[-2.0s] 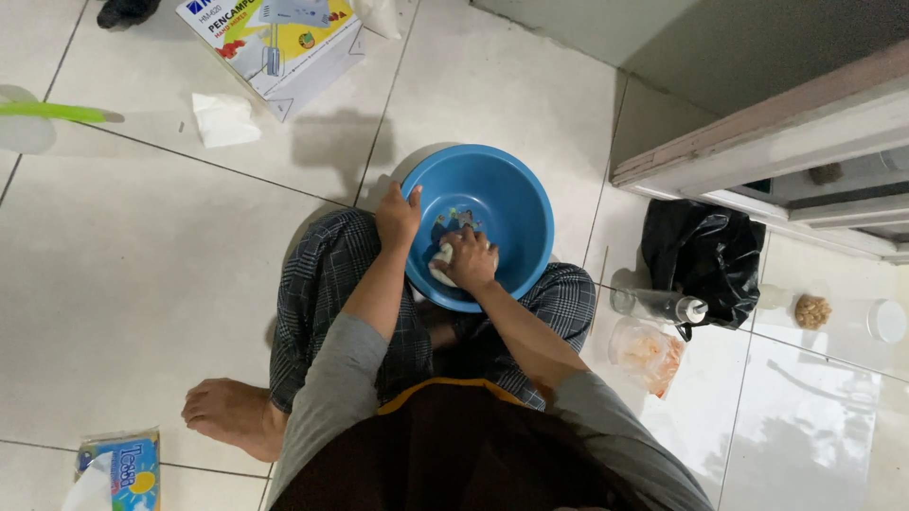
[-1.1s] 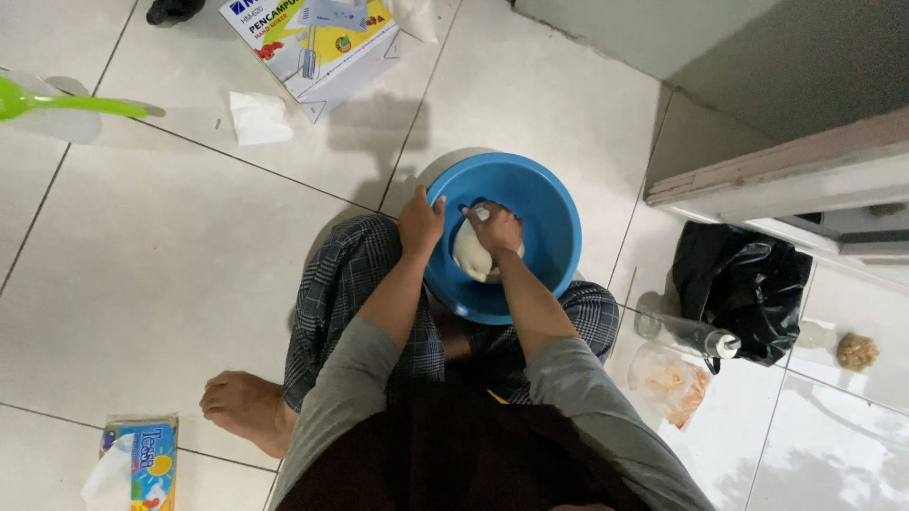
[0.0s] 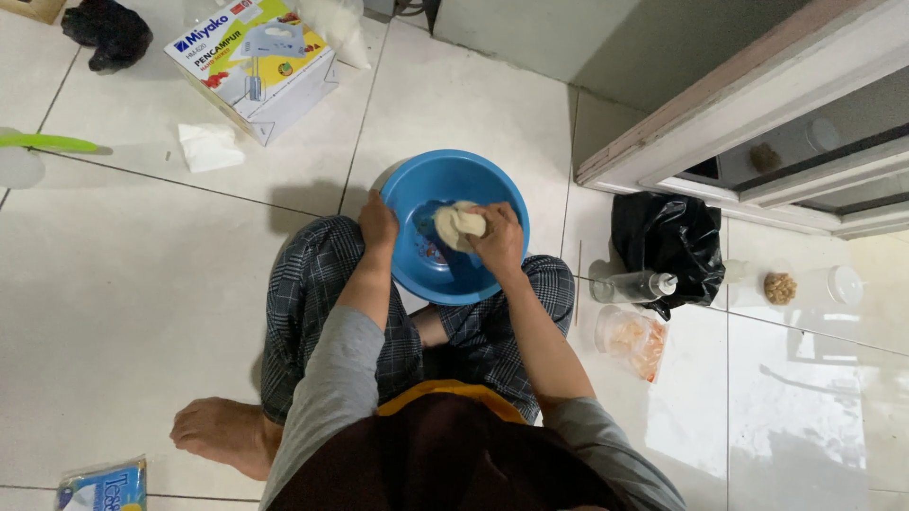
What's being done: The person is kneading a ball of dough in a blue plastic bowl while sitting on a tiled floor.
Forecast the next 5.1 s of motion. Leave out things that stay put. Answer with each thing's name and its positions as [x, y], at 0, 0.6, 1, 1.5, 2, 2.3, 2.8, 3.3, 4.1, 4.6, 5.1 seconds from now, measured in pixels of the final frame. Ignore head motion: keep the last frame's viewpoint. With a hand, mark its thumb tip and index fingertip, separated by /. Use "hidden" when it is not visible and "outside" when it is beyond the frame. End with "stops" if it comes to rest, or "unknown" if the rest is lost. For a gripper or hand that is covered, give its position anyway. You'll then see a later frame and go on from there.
ball of white dough: [459, 226] [450, 244] [437, 259] [446, 267] [445, 256] [445, 249] [443, 234] [447, 245] [448, 272] [449, 233] [442, 251]
right hand: [469, 232]/[470, 211] [476, 192]/[476, 192] [418, 222]/[429, 239] [424, 270]/[439, 264] [417, 233]/[433, 234] [423, 217]/[434, 223] [429, 196]/[435, 204] [431, 209]/[441, 211] [441, 277]/[449, 252] [441, 274]/[440, 254] [452, 195]/[459, 206]

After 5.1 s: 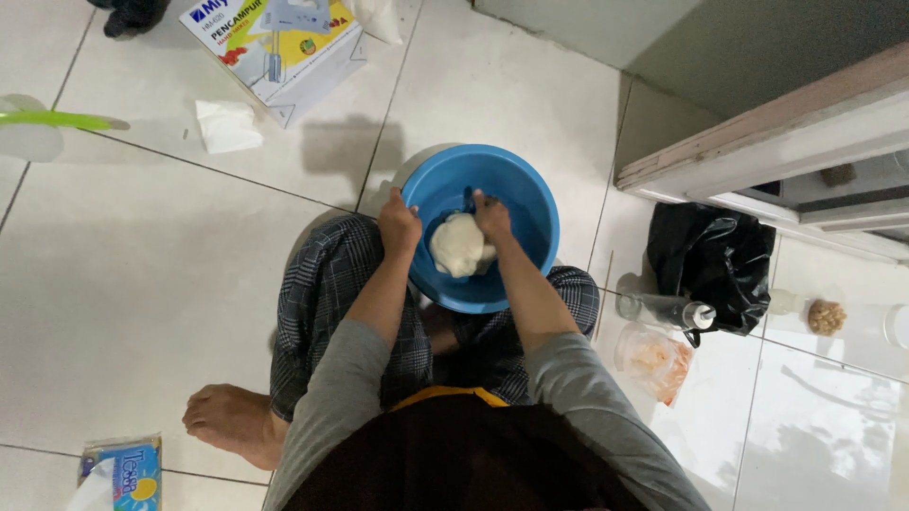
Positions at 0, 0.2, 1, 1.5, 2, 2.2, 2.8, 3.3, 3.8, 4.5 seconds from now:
ball of white dough: [460, 246] [452, 255] [459, 257] [460, 239] [462, 242] [459, 259] [484, 242] [476, 253] [465, 271] [466, 253]
left hand: [414, 205]/[394, 189] [415, 206]/[397, 189] [418, 208]/[406, 200] [419, 209]/[403, 195] [416, 210]/[400, 196] [417, 211]/[399, 195] [413, 212]/[401, 198] stops
right hand: [475, 188]/[481, 198] [441, 227]/[445, 225] [430, 258]/[437, 233] [436, 214]/[451, 205] [444, 216]/[451, 199] [454, 274]/[455, 237] [491, 247]/[515, 219] [470, 206]/[479, 192] [448, 283]/[457, 280] [436, 242]/[442, 227]

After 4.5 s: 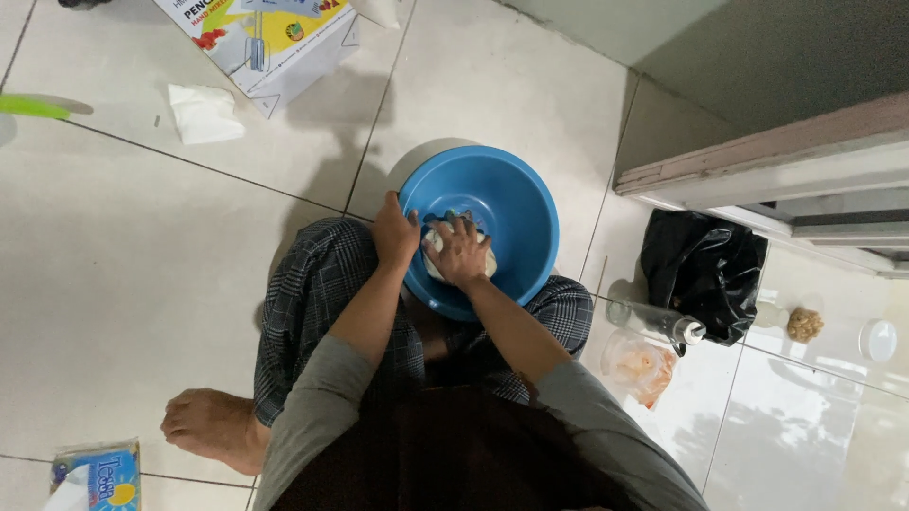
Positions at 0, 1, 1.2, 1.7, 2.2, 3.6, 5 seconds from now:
ball of white dough: [457, 254] [460, 262] [454, 275] [470, 282] [462, 260] [464, 237] [481, 252]
left hand: [411, 211]/[395, 198] [404, 216]/[385, 197] [401, 218]/[380, 199] [397, 220]/[376, 198] [398, 221]/[380, 201] [406, 224]/[389, 207] [399, 226]/[377, 207]
right hand: [425, 241]/[433, 225] [440, 246]/[449, 231] [447, 286]/[456, 254] [480, 290]/[493, 275] [460, 283]/[484, 250] [438, 219]/[458, 201] [476, 275]/[499, 273]

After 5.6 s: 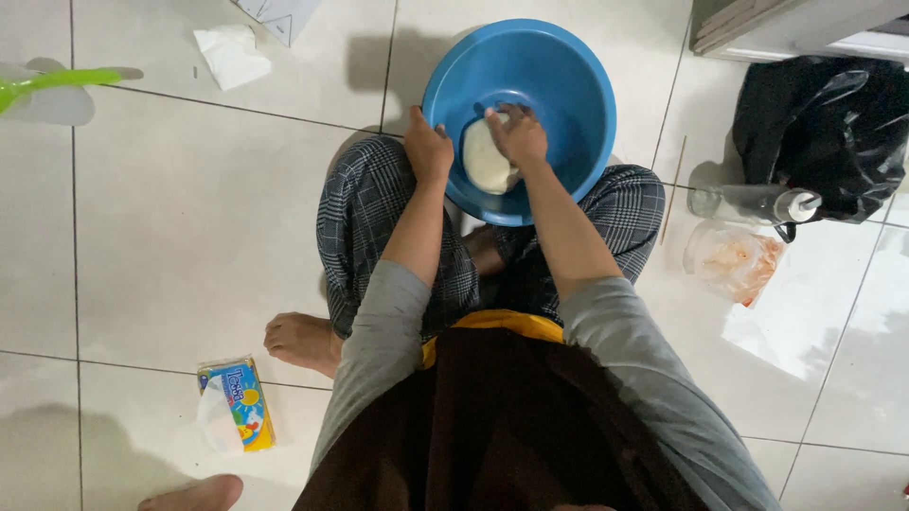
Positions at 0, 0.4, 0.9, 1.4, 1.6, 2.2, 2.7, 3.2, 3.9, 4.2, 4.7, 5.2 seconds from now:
blue plastic bowl: [518, 122] [514, 122] [515, 122] [518, 120] [515, 120] [509, 121] [511, 120] [502, 140] [505, 137] [509, 140] [510, 133] [511, 130]
ball of white dough: [491, 153] [493, 171] [491, 150] [498, 132] [499, 134] [497, 128] [495, 124] [496, 162] [507, 128] [493, 159] [488, 150] [495, 131]
left hand: [436, 124]/[413, 108] [435, 124]/[413, 106] [436, 122]/[414, 107] [437, 116]/[412, 99] [435, 118]/[410, 99] [432, 123]/[406, 90] [433, 118]/[412, 99] [424, 142]/[402, 122] [428, 143]/[415, 126] [430, 143]/[418, 126] [432, 141]/[419, 123] [432, 135]/[420, 120]
right hand: [486, 112]/[501, 109] [494, 200]/[497, 164] [486, 146]/[500, 118] [509, 103]/[526, 95] [501, 116]/[523, 100] [478, 166]/[480, 104] [481, 142]/[482, 92] [487, 145]/[503, 130] [470, 129]/[496, 92] [484, 187]/[475, 159] [452, 160]/[456, 133] [466, 108]/[482, 76]

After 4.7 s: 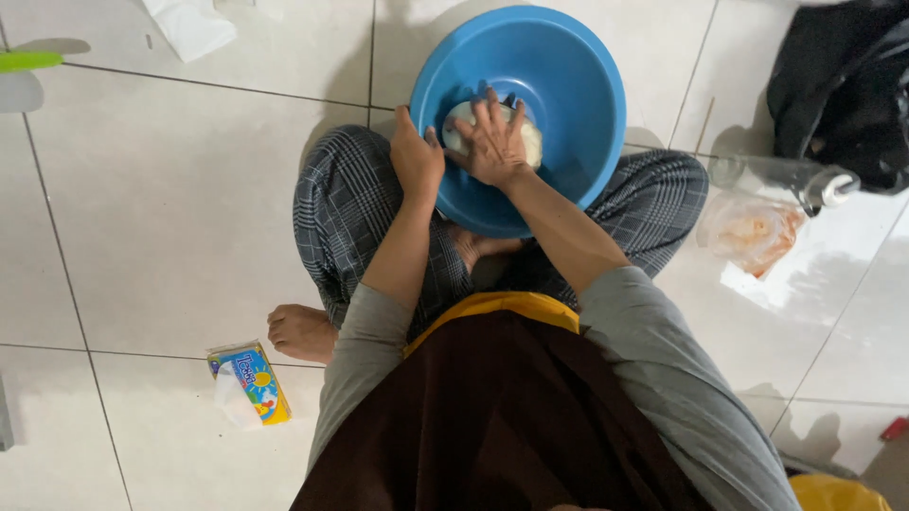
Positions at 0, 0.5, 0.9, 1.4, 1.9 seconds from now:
ball of white dough: [491, 138] [499, 115] [498, 150] [498, 146] [495, 132]
right hand: [451, 151]/[455, 120] [465, 90]/[482, 52] [475, 180]/[474, 151] [460, 157]/[478, 135] [459, 119]/[467, 91]

